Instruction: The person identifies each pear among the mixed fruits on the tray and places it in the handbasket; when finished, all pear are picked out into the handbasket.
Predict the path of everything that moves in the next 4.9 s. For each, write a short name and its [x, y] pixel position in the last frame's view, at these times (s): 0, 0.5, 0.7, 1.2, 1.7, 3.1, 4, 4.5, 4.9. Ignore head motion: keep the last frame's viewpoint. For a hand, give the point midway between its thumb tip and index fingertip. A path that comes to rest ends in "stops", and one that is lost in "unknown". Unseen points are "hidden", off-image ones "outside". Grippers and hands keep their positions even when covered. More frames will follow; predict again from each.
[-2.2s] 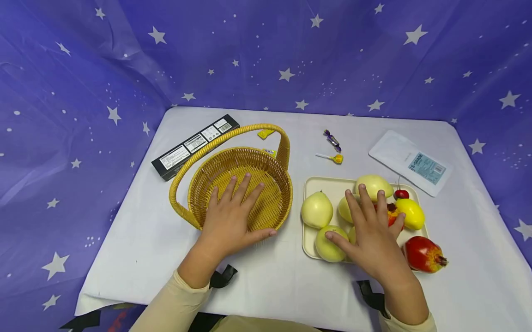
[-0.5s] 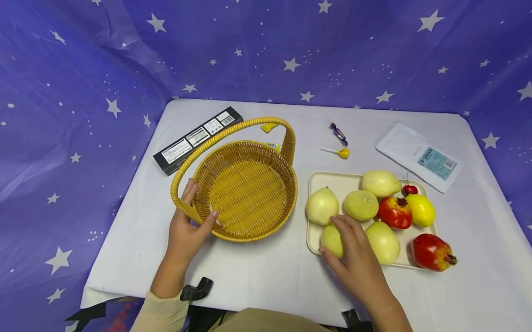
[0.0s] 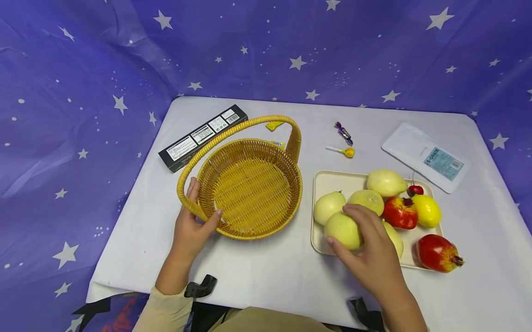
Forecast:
pale yellow pear: [343, 231] [262, 188] [234, 181] [220, 178] [215, 178] [237, 173] stops
pale yellow pear: [391, 241] [391, 241] [391, 241] [391, 241] [391, 241] [391, 241] [391, 243] [304, 200] [229, 179]
right hand: [333, 226] [248, 185] [221, 176] [207, 177] [204, 176] [393, 238] [384, 241] [298, 202] [220, 179]

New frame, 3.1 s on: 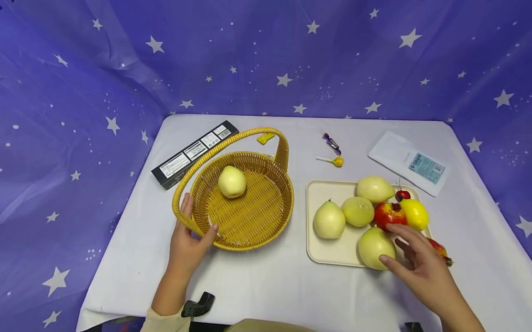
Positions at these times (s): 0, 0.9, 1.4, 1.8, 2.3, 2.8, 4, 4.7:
pale yellow pear: [377, 248] [380, 244] [295, 207] [223, 191] [205, 207] [206, 212] [217, 218] [217, 218]
right hand: [383, 241] [375, 244] [290, 210] [214, 192] [197, 208] [198, 214] [363, 194] [350, 213]

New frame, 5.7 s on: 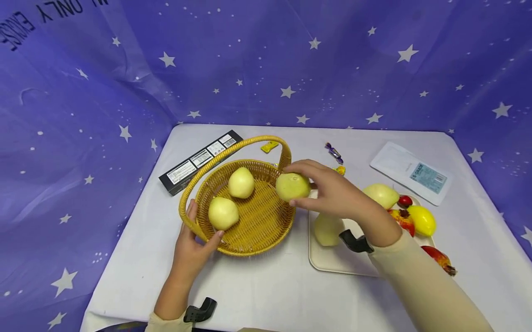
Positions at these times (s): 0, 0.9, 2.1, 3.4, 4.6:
greenish yellow pear: [293, 187] [219, 188] [219, 200] stops
pale yellow pear: [381, 196] [381, 196] [381, 196] [375, 198] [241, 210]
right hand: [287, 188] [212, 189] [263, 180] [372, 192] [235, 212]

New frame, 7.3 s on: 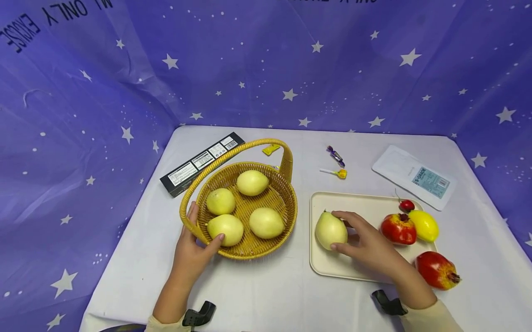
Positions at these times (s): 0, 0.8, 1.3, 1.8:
pale yellow pear: [331, 231] [279, 195] [241, 188] [239, 201]
right hand: [332, 231] [284, 195] [238, 186] [235, 200]

